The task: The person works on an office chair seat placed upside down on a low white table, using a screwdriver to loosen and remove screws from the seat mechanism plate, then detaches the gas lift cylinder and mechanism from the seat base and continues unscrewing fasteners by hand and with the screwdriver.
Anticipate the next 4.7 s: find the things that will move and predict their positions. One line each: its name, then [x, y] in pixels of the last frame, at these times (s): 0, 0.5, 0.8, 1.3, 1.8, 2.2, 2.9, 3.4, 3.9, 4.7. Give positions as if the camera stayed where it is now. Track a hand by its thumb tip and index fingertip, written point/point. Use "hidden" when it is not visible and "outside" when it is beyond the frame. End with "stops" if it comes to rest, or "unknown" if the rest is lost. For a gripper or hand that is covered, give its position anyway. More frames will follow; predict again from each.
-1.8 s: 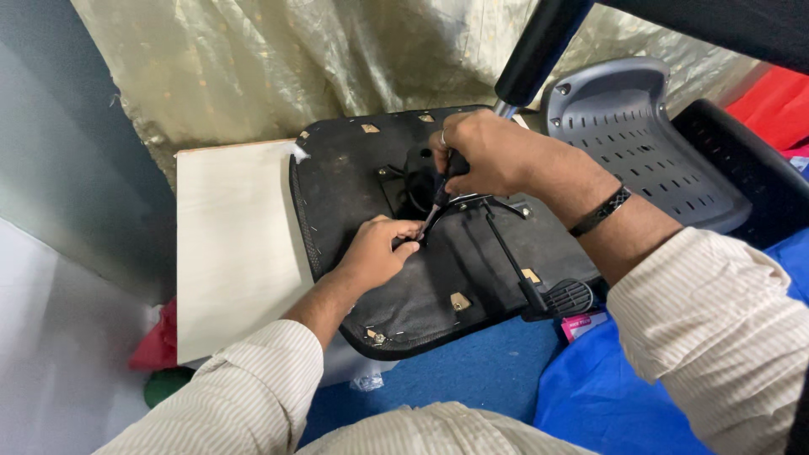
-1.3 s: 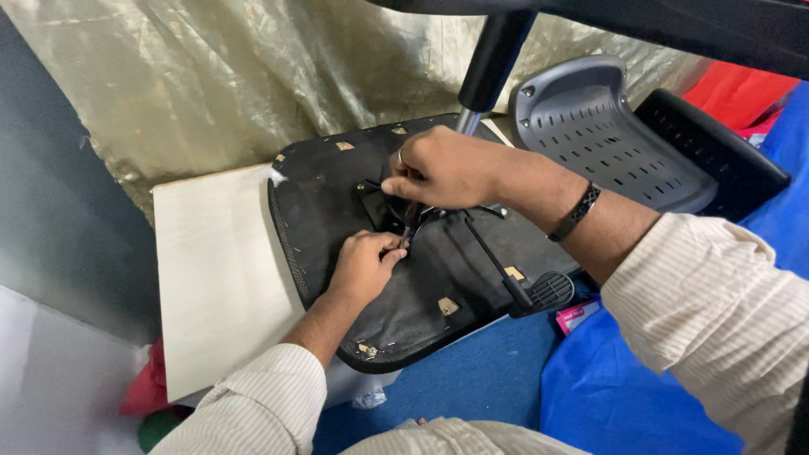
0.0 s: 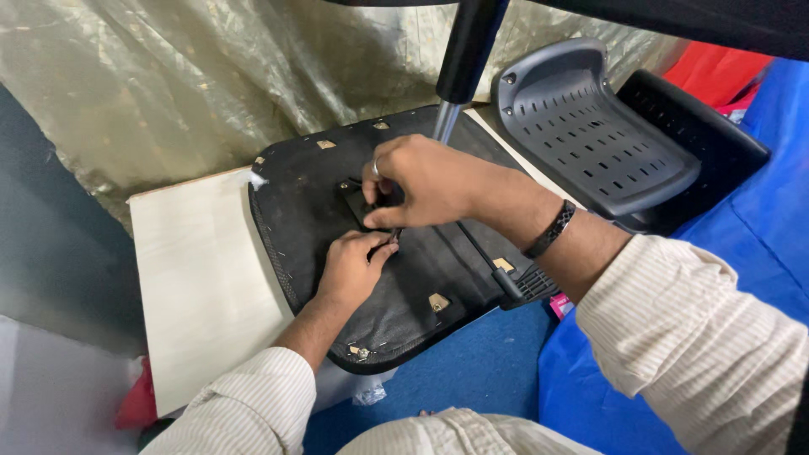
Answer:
black-handled screwdriver: [394, 217] [413, 213] [401, 216] [418, 198] [414, 204] [414, 199] [421, 201] [419, 193] [419, 198] [413, 197]
left hand: [394, 245]/[391, 237] [400, 243]/[396, 234] [419, 224]/[412, 213] [434, 216]/[434, 205] [420, 218]/[415, 205] [420, 221]/[422, 201] [430, 224]/[423, 211] [420, 213]/[422, 190] [418, 210]/[418, 198] [413, 219]/[416, 210]
right hand: [376, 220]/[381, 201] [408, 190]/[422, 186] [405, 210]/[415, 193] [422, 171]/[444, 178] [408, 186]/[415, 176] [420, 172]/[443, 176] [416, 178]/[446, 180] [410, 163]/[436, 164] [417, 187]/[414, 173] [425, 212]/[409, 192]

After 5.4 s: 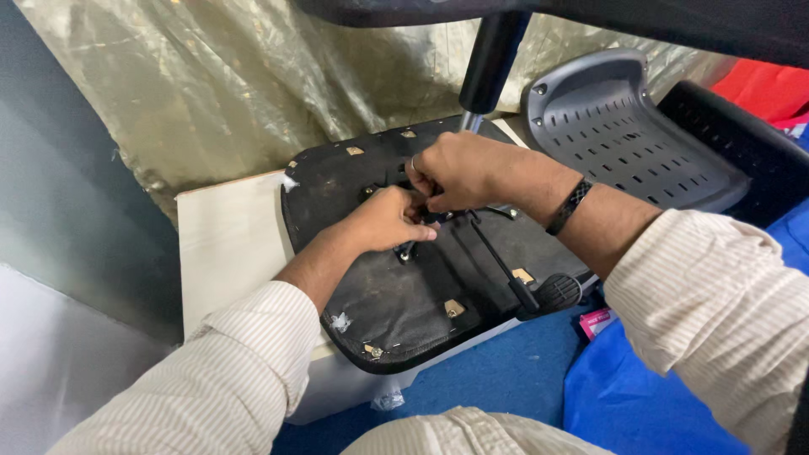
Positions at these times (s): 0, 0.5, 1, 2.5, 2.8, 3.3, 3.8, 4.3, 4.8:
black-handled screwdriver: [427, 203] [431, 202] [433, 209] [432, 205] [424, 185] [445, 192] [467, 206] [452, 209] [436, 214]
left hand: [428, 236]/[431, 221] [422, 240]/[424, 235] [420, 237]/[426, 230] [414, 235]/[415, 199] [434, 213]/[428, 204] [445, 211]/[440, 211] [457, 221]/[462, 197] [400, 211]/[399, 208] [337, 251]/[299, 227]
right hand: [438, 207]/[432, 191] [414, 179]/[455, 192] [451, 209]/[435, 195] [434, 137]/[436, 169] [431, 128]/[420, 158] [464, 129]/[458, 150] [495, 146]/[499, 143] [458, 166]/[480, 191] [442, 213]/[441, 200]

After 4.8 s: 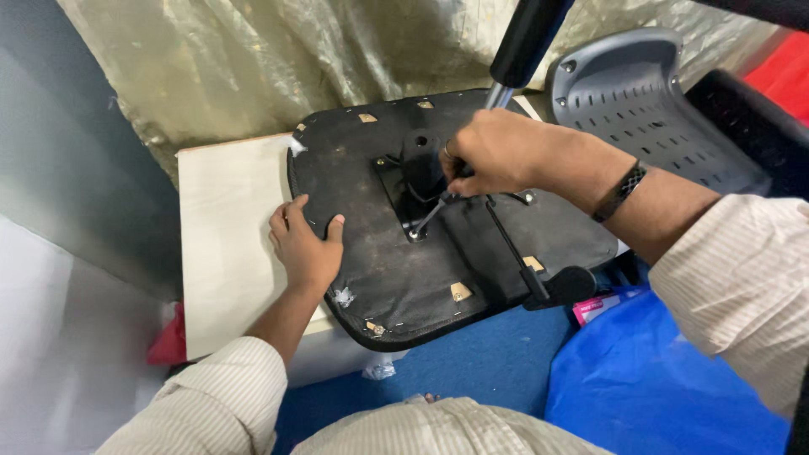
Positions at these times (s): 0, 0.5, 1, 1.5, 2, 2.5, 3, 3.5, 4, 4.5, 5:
black-handled screwdriver: [451, 192] [473, 194] [539, 211] [546, 221] [597, 187] [535, 184] [482, 206] [469, 200] [434, 182] [436, 178] [432, 175]
black office chair seat with gas lift: [440, 215] [450, 204] [447, 215] [456, 206] [446, 203] stops
left hand: [342, 222]/[304, 195] [385, 203]/[368, 178] [442, 179]/[399, 128] [441, 165]/[410, 137] [431, 193]/[385, 167] [374, 235]/[379, 215] [421, 247]/[405, 215] [416, 241]/[405, 227] [428, 194]/[418, 186] [422, 194]/[425, 169] [433, 196]/[427, 193]
right hand: [459, 192]/[458, 178] [498, 203]/[488, 180] [525, 237]/[549, 232] [533, 272]/[542, 249] [572, 199]/[583, 214] [546, 209]/[529, 183] [505, 208]/[492, 190] [486, 199]/[476, 184] [429, 181]/[432, 155] [441, 174]/[451, 150] [411, 173]/[439, 168]

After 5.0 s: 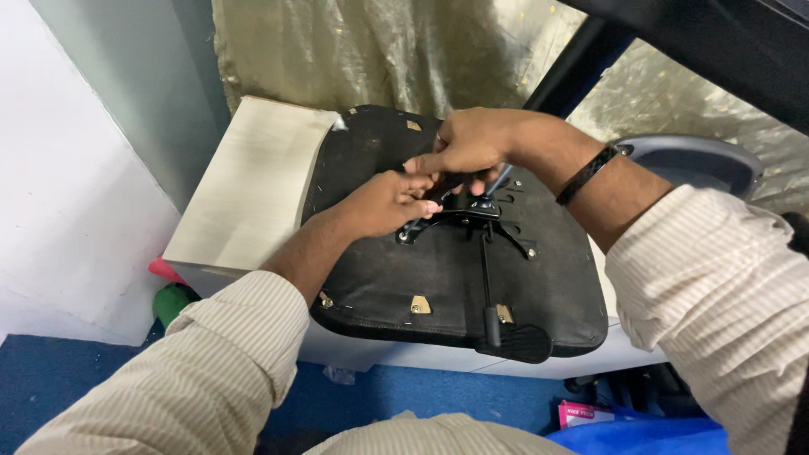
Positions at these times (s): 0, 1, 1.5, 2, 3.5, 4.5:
left hand: [437, 210]/[435, 206] [424, 223]/[432, 218] [420, 227]/[427, 220] [403, 215]/[417, 214] [417, 221]/[424, 215] [422, 224]/[426, 217]
right hand: [417, 174]/[448, 184] [442, 181]/[482, 194] [470, 210]/[454, 185] [452, 195]/[452, 184] [427, 177]/[447, 155] [449, 189]/[437, 157]

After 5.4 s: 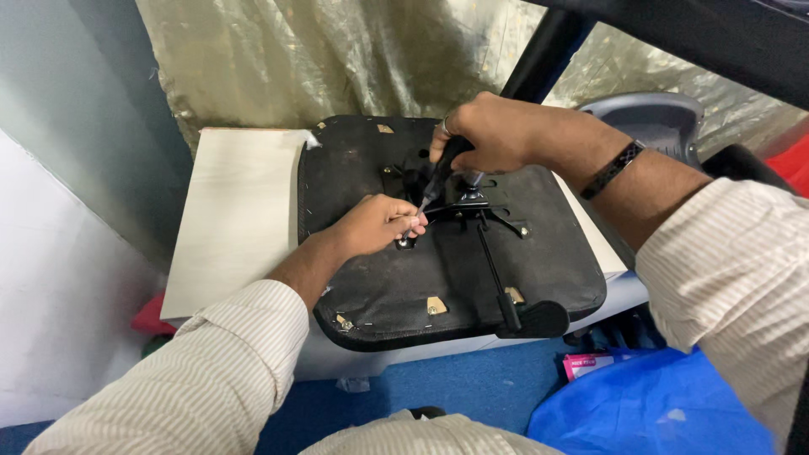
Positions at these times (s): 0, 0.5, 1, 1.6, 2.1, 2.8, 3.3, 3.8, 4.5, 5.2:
black-handled screwdriver: [437, 181] [431, 179] [435, 182] [442, 181] [440, 184] [443, 197] [539, 188] [554, 218] [493, 200] [452, 194]
black office chair seat with gas lift: [447, 227] [447, 227] [447, 227] [447, 227] [447, 227] [447, 227] [447, 227] [442, 224] [464, 229] [464, 229]
left hand: [415, 221]/[424, 221] [443, 204]/[427, 188] [442, 207]/[432, 191] [447, 200]/[438, 184] [448, 208]/[434, 191] [441, 223]/[435, 200] [416, 219]/[391, 180] [450, 190]/[434, 144] [379, 219]/[399, 207] [400, 250]/[419, 229]
right hand: [453, 170]/[435, 154] [427, 154]/[459, 158] [430, 142]/[473, 171] [429, 143]/[482, 170] [429, 153]/[483, 181] [432, 170]/[467, 178] [577, 162]/[595, 155] [610, 184]/[608, 171] [509, 169]/[533, 148] [465, 174]/[484, 128]

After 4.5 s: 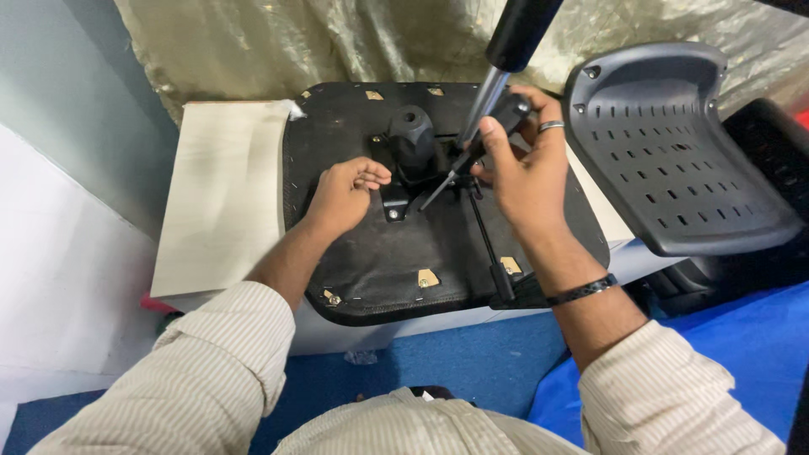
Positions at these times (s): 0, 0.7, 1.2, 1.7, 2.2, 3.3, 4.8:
black-handled screwdriver: [470, 158] [426, 155] [432, 167] [436, 149] [433, 153] [425, 156] [448, 170]
left hand: [362, 187]/[382, 174] [383, 218]/[402, 196] [407, 199]/[410, 194] [412, 188]/[418, 185] [418, 191]/[419, 185] [424, 193]/[424, 179] [380, 180]/[371, 170]
right hand: [486, 122]/[512, 96] [438, 132]/[456, 77] [463, 96]/[451, 110] [460, 73]/[458, 73] [456, 75]/[451, 73] [458, 47]/[464, 101] [458, 166]/[463, 157]

